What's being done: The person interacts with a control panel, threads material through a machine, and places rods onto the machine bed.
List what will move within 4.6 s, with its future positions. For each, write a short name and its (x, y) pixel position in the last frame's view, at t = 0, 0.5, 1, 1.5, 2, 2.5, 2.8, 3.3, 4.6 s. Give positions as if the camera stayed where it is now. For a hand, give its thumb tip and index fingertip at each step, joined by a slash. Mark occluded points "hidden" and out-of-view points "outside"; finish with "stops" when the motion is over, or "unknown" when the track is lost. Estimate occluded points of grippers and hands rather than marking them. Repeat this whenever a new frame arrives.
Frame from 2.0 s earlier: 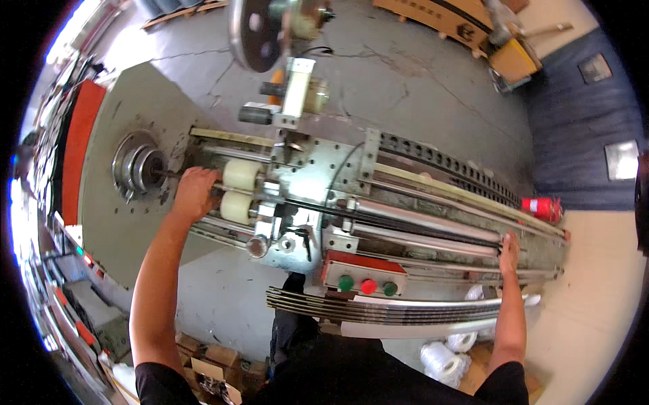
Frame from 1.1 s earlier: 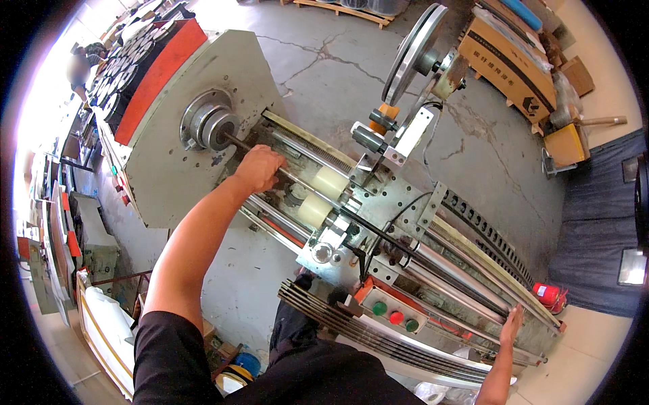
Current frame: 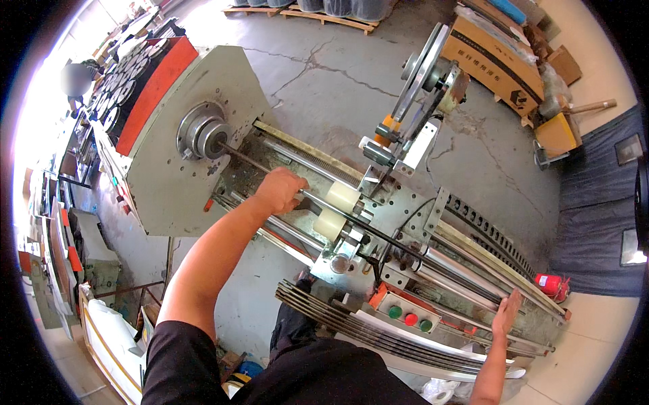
long thin dark rod: (343, 214) (344, 214) (338, 211) (339, 211) (334, 208) (324, 203) (318, 199) (309, 193) (303, 183)
left hand: (294, 202)/(303, 189) (297, 203)/(306, 190) (265, 185)/(276, 166) (306, 212)/(318, 195) (274, 190)/(283, 174) (280, 196)/(290, 179) (302, 210)/(315, 190) (270, 187)/(278, 168) (286, 191)/(297, 171)
right hand: (505, 298)/(516, 289) (474, 290)/(490, 274) (460, 289)/(474, 274) (437, 282)/(454, 265) (423, 276)/(443, 261) (420, 274)/(441, 260) (407, 267)/(428, 253) (395, 260)/(415, 246) (359, 235)/(383, 226)

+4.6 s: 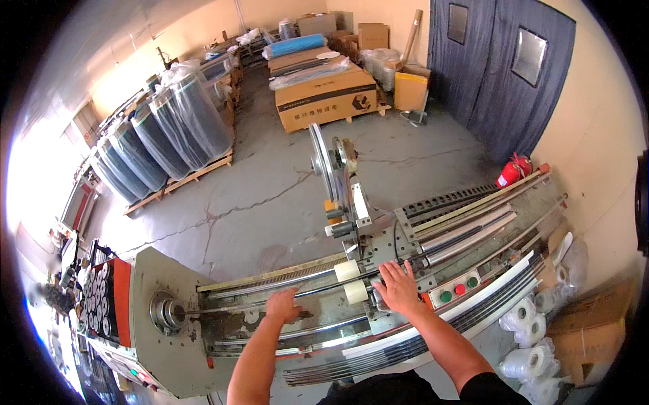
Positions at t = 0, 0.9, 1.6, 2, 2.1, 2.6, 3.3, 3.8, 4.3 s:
long thin dark rod: (309, 292) (308, 292) (309, 292) (299, 296) (297, 296) (281, 299) (293, 296) (295, 296) (282, 298)
left hand: (301, 309)/(295, 290) (297, 307)/(291, 295) (319, 303)/(313, 285) (257, 313)/(252, 306) (252, 314)/(246, 307) (308, 307)/(301, 290) (308, 307)/(302, 286) (255, 316)/(246, 300) (322, 306)/(317, 285)

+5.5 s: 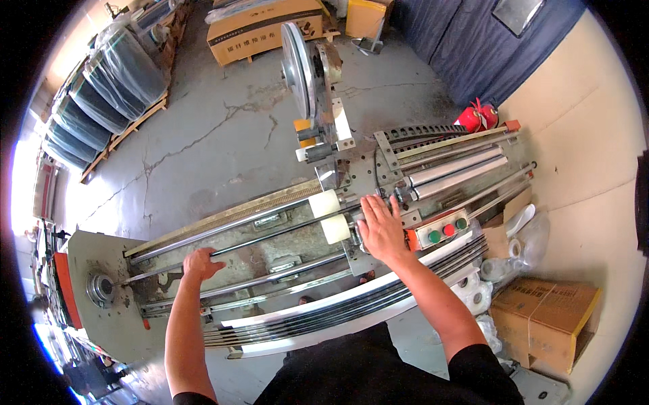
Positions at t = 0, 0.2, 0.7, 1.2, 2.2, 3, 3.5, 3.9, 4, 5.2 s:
long thin dark rod: (245, 244) (247, 242) (240, 245) (233, 251) (228, 250) (230, 248) (238, 245) (239, 244) (239, 245) (235, 247)
left hand: (225, 266)/(215, 253) (257, 256)/(246, 238) (309, 244)/(300, 215) (222, 266)/(213, 248) (316, 244)/(307, 213) (319, 238)/(313, 213) stops
right hand: (361, 222)/(366, 200) (359, 223)/(364, 200) (360, 225)/(363, 201) (341, 186)/(344, 181) (324, 186)/(335, 189) (365, 235)/(360, 244) (396, 254)/(389, 241) (383, 249)/(373, 238) (382, 249)/(372, 239) (379, 245)/(386, 242)

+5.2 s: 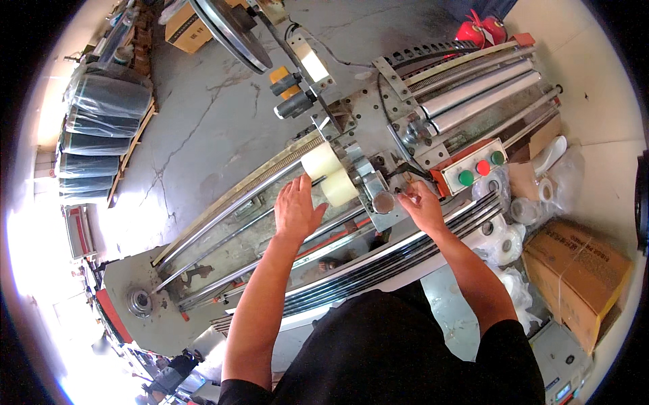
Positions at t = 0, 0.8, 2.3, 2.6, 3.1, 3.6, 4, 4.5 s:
small strip of white tape: hidden (395, 211) (323, 185) (324, 174) (315, 172) (323, 178) (341, 206) hidden
left hand: (323, 205)/(307, 181) (322, 177)/(303, 150) (319, 188)/(322, 191) (320, 187)/(319, 192) (319, 187)/(310, 189) (318, 190)/(306, 190) (318, 189)/(317, 185) (321, 179)/(320, 182)
right hand: (400, 197)/(408, 192) (394, 226)/(402, 207) (326, 195)/(328, 183) (336, 162)/(332, 170) (334, 155)/(332, 167) (341, 159)/(334, 171) (338, 194)/(332, 191) (330, 357)/(326, 357)

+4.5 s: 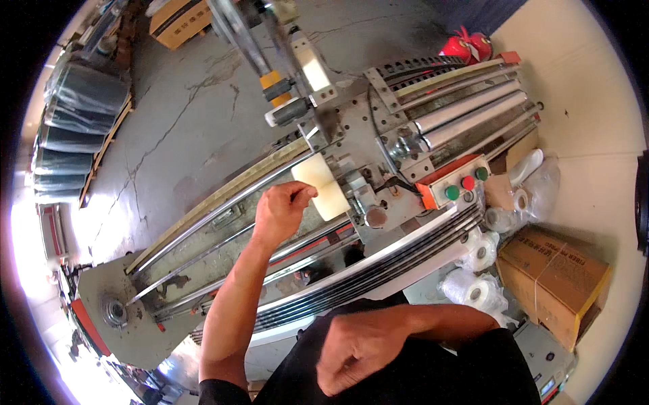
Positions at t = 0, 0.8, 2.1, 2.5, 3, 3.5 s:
long thin dark rod: (218, 246) (217, 255) (242, 270) (308, 301) (308, 291) (287, 297)
left hand: (312, 192)/(310, 194) (318, 206)/(312, 202) (186, 286)/(194, 283) (295, 305)/(298, 304) (294, 296)/(303, 300) (217, 336)/(214, 341)
right hand: (337, 374)/(331, 375) (392, 228)/(386, 215) (419, 173)/(410, 174) (481, 199)/(475, 200) (464, 203)/(462, 206) (356, 305)/(358, 300)

